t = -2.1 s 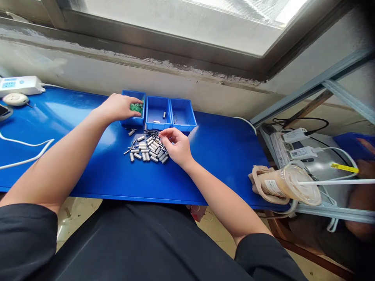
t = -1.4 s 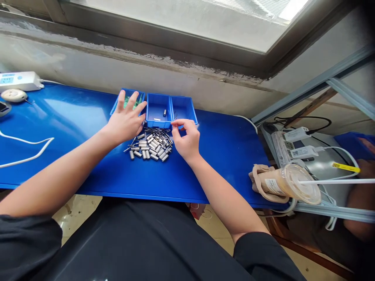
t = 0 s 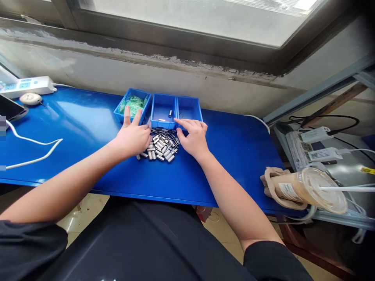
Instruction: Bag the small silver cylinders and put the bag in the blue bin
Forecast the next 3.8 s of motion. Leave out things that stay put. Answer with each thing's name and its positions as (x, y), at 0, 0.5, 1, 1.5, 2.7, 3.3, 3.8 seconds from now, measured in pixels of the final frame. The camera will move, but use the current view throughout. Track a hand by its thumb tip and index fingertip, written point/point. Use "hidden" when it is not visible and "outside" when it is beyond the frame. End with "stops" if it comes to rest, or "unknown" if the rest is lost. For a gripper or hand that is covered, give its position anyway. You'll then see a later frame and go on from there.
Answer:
left hand: (151, 135)/(153, 136) (135, 120)/(143, 117) (145, 123)/(148, 120) (145, 126)/(150, 122) (153, 140)/(158, 140) (153, 139)/(158, 139) (156, 140)/(161, 136)
right hand: (179, 128)/(172, 120) (177, 129)/(171, 121) (177, 129)/(170, 121) (176, 128)/(172, 120) (166, 141)/(161, 141) (166, 140)/(159, 139) (164, 141)/(160, 142)

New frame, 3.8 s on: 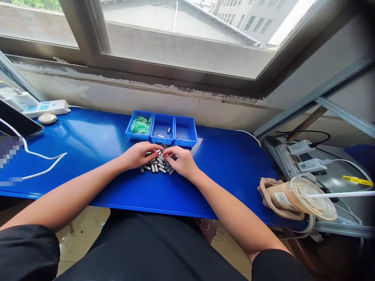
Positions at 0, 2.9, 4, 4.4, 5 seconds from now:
left hand: (157, 153)/(162, 150) (158, 151)/(158, 152) (160, 146)/(160, 146) (159, 144)/(156, 144) (159, 144)/(155, 148)
right hand: (165, 154)/(161, 155) (206, 139)/(203, 116) (161, 146)/(158, 144) stops

